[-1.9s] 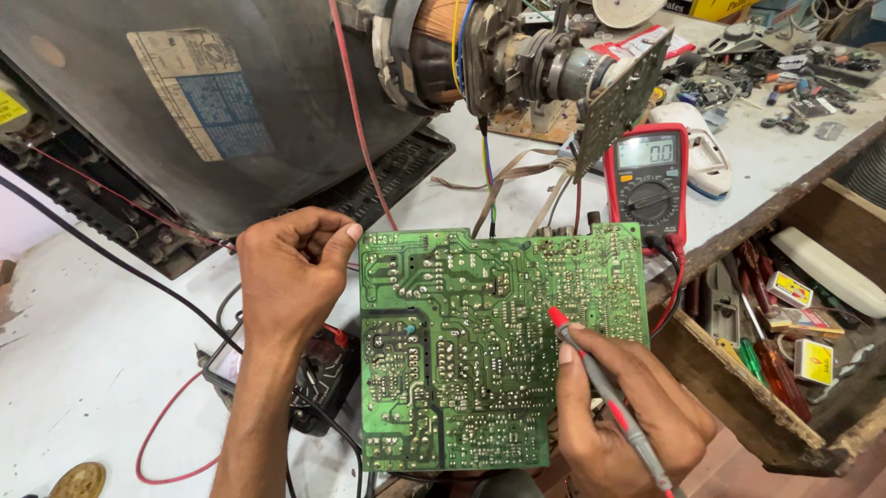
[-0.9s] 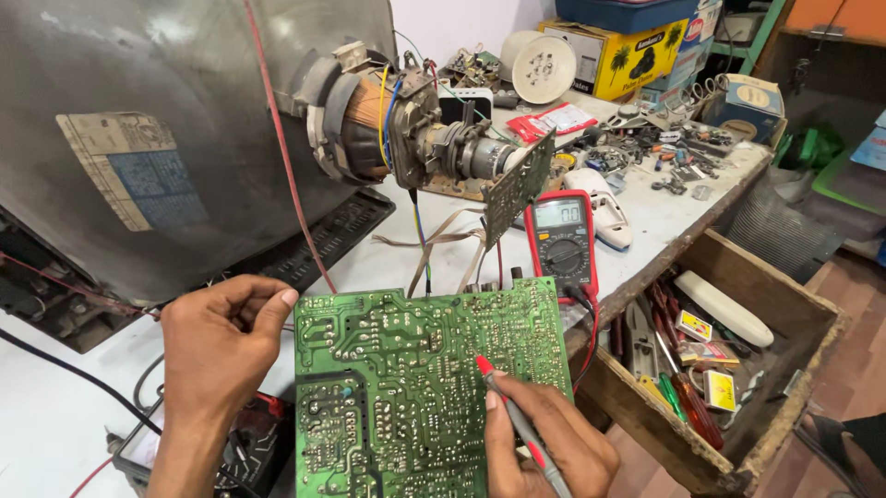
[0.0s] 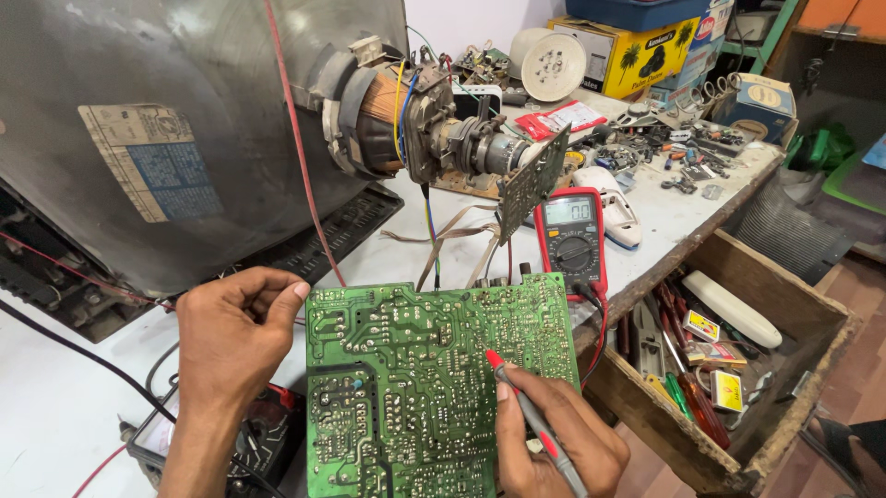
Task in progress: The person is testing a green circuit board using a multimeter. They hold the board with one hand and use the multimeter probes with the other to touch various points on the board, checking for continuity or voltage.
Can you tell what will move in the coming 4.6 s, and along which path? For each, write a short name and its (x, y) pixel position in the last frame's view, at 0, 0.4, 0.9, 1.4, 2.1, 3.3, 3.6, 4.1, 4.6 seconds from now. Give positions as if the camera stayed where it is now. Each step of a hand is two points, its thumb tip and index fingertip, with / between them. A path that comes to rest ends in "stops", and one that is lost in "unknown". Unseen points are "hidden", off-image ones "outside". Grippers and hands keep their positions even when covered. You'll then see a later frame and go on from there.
right hand: (510, 390)/(514, 366) (509, 386)/(514, 366) (509, 386)/(515, 365) (508, 385)/(513, 365) (509, 385)/(516, 366) (495, 380)/(500, 353) (499, 376)/(505, 352) stops

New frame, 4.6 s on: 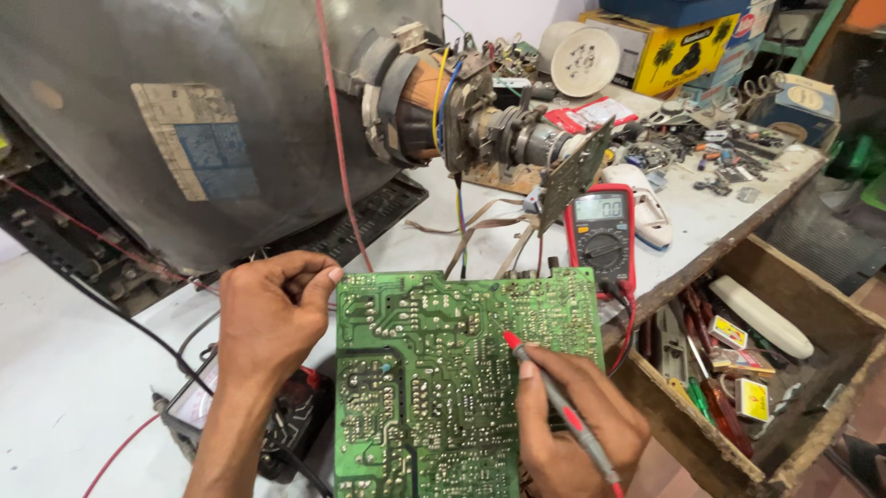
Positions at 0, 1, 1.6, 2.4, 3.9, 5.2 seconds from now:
red and grey multimeter probe: (562, 408) (567, 414) (568, 412) (591, 411) (564, 412) (563, 413)

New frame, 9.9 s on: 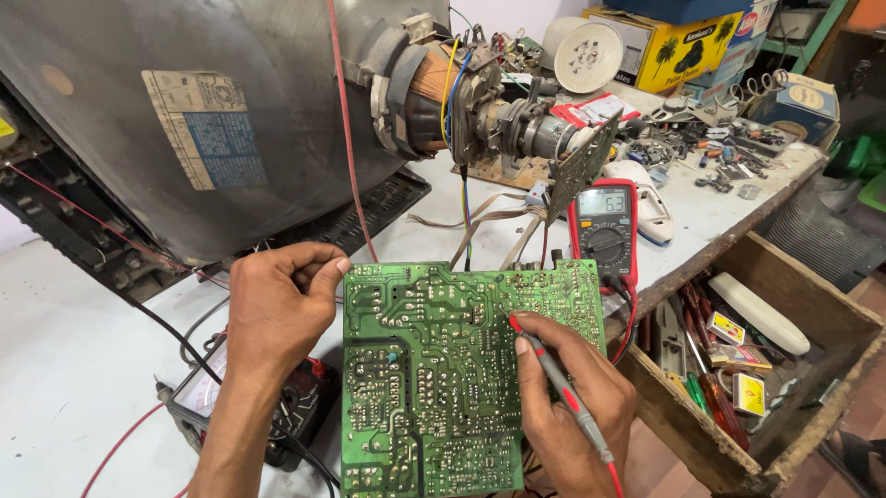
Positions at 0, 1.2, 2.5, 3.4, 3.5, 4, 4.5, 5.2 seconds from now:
red and grey multimeter probe: (563, 390) (590, 392) (589, 395) (587, 394) (586, 394) (588, 392) (590, 394) (595, 402)
right hand: (524, 342)/(529, 314) (543, 347)/(545, 319) (543, 349)/(543, 326) (542, 348)/(542, 323) (542, 348)/(542, 323) (543, 348)/(543, 324) (545, 351)/(544, 327) (548, 356)/(543, 333)

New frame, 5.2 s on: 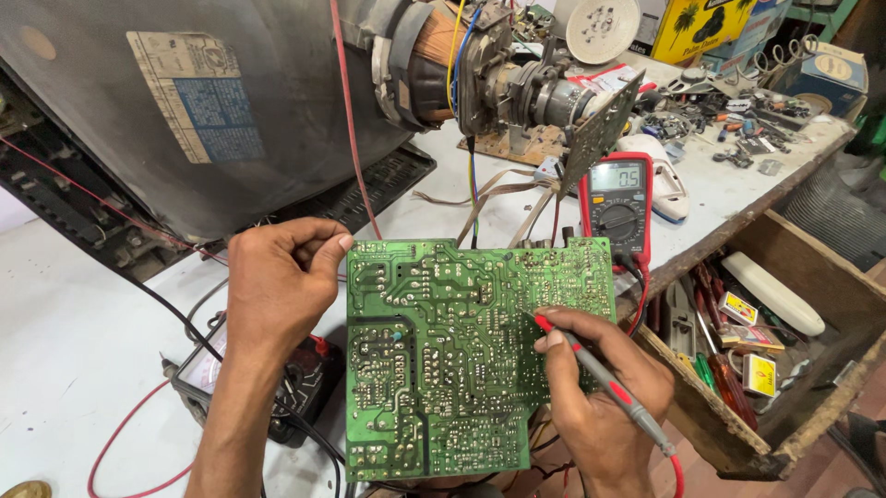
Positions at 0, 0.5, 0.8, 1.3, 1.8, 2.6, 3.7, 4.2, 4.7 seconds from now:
red and grey multimeter probe: (606, 383) (602, 380) (601, 379) (600, 380) (600, 380) (608, 389) (611, 398) (588, 392) (578, 389)
right hand: (558, 335)/(553, 311) (557, 334)/(553, 312) (560, 333)/(554, 311) (557, 335)/(553, 310) (557, 335)/(554, 313) (564, 338)/(559, 317) (564, 342)/(562, 325) (558, 345)/(558, 329) (551, 343)/(552, 328)

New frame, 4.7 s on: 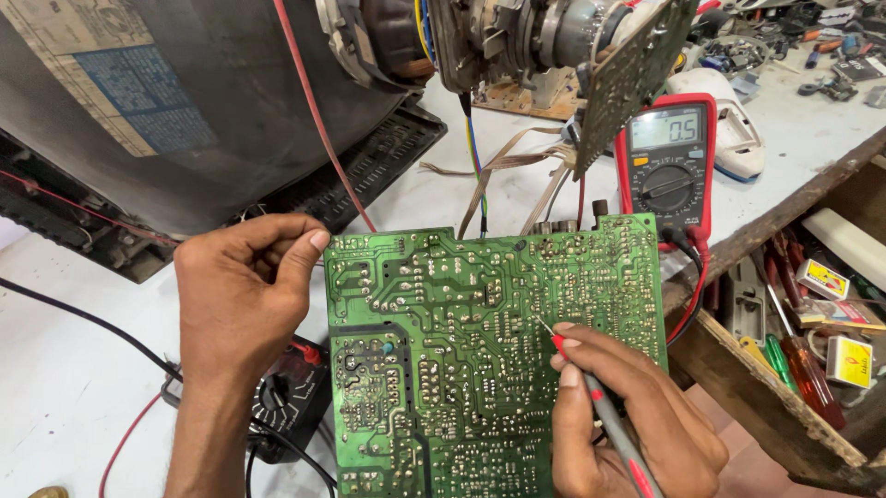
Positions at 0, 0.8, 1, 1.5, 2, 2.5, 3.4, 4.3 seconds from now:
red and grey multimeter probe: (611, 422) (629, 425) (629, 426) (625, 420) stops

